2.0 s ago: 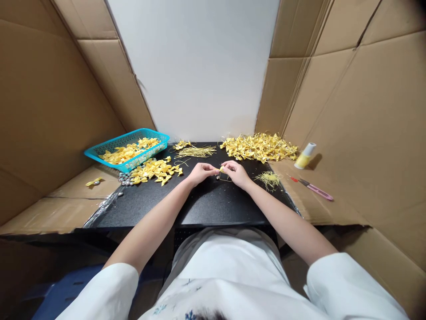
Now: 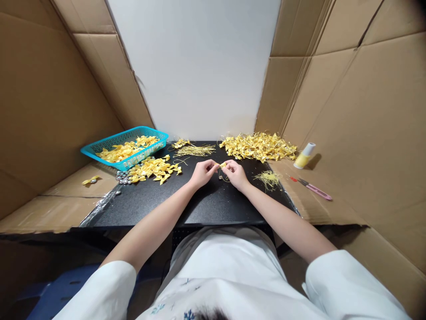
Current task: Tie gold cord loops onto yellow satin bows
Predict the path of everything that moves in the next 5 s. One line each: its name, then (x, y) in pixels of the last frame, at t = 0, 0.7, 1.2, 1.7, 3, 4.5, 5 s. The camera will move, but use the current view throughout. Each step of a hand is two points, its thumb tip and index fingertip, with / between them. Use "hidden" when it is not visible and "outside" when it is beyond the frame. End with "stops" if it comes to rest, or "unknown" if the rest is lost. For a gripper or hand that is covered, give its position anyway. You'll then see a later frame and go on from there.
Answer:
thin gold cord: (226, 180) (224, 176) hidden hidden (223, 179) (231, 163) hidden
right hand: (222, 168)/(226, 174) (222, 169)/(227, 175) (222, 169)/(226, 175) (222, 169)/(227, 175) (219, 164)/(219, 164) (245, 129)/(248, 135) (220, 162)/(223, 166)

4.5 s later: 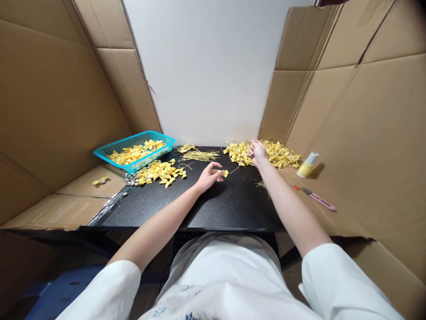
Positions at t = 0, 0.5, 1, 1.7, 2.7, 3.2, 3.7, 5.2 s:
left hand: (225, 172)/(220, 168) (222, 172)/(218, 171) (220, 171)/(219, 171) (226, 180)/(225, 179) (226, 176)/(222, 176) (223, 170)/(222, 171) (232, 184)/(230, 179) (231, 180)/(225, 181)
right hand: (249, 137)/(252, 142) (224, 168)/(227, 172) (226, 166)/(230, 171) (256, 118)/(257, 121) (235, 155)/(240, 154) (223, 169)/(234, 177) (226, 166)/(237, 175) (230, 173)/(239, 175)

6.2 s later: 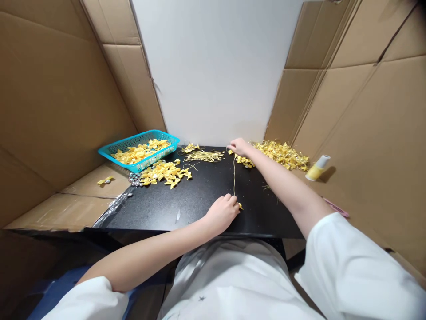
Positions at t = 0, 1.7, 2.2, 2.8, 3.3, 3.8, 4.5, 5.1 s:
thin gold cord: (234, 176) hidden hidden hidden (235, 191) (231, 181) stops
left hand: (238, 212)/(234, 211) (223, 161)/(222, 164) (226, 161)/(225, 165) (227, 163)/(225, 164) (225, 163)/(227, 157) (214, 160)/(212, 157) (223, 172)/(220, 173) (227, 162)/(227, 168)

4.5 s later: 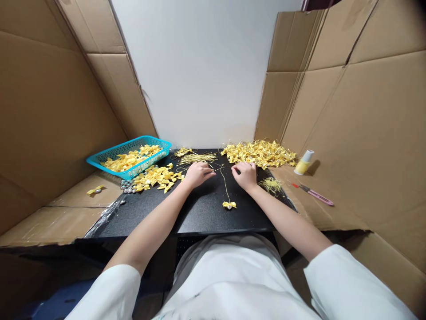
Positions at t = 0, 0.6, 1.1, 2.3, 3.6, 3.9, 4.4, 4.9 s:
left hand: (216, 173)/(214, 174) (219, 163)/(220, 169) (222, 168)/(216, 172) (224, 168)/(217, 172) (222, 170)/(222, 173) stops
right hand: (233, 168)/(232, 171) (226, 169)/(225, 171) (222, 174)/(226, 173) (222, 172)/(225, 169) (222, 173)/(225, 172) (226, 171)/(226, 174) stops

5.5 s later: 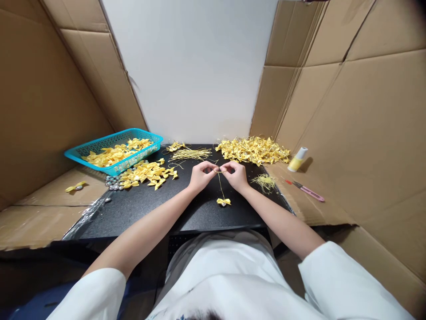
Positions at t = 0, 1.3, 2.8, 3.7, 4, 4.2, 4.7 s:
yellow satin bow with small silver bell: (224, 202) (221, 196) (222, 185) stops
thin gold cord: (220, 182) (218, 175) (218, 171) (216, 171) (216, 172) (217, 172) (227, 184)
left hand: (220, 168)/(217, 170) (229, 198)/(221, 199) (227, 190)/(221, 188) (223, 187)/(217, 189) (224, 188)/(217, 191) (224, 189)/(217, 191) (219, 186)/(215, 186)
right hand: (221, 168)/(221, 171) (226, 194)/(227, 195) (226, 186)/(226, 190) (223, 192)/(218, 189) (225, 185)/(224, 187) (225, 184)/(225, 188) (233, 184)/(236, 189)

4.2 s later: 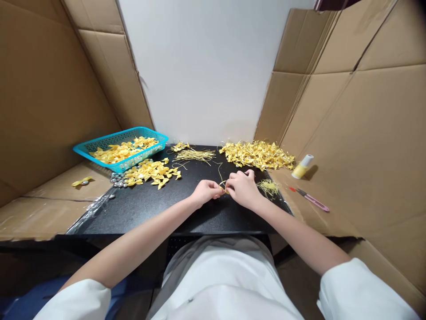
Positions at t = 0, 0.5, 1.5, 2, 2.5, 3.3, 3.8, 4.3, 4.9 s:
yellow satin bow with small silver bell: (224, 188) (224, 186) (211, 159) (219, 185) (221, 191) (220, 194) (219, 198) (223, 212) (226, 215)
thin gold cord: (220, 175) (230, 187) (241, 186) (231, 181) (229, 182) (226, 184) (225, 182) (226, 191) (238, 186)
left hand: (227, 192)/(219, 194) (221, 189)/(218, 189) (212, 162)/(209, 163) (219, 186)/(213, 184) (222, 193)/(215, 194) (222, 195)/(214, 196) (220, 204)/(214, 203) (225, 214)/(218, 212) (226, 218)/(219, 216)
right hand: (228, 187)/(228, 192) (237, 189)/(239, 193) (259, 208)/(262, 211) (232, 183)/(233, 185) (221, 186)/(222, 185) (219, 189)/(207, 199) (213, 183)/(214, 182) (221, 162)/(221, 164) unknown

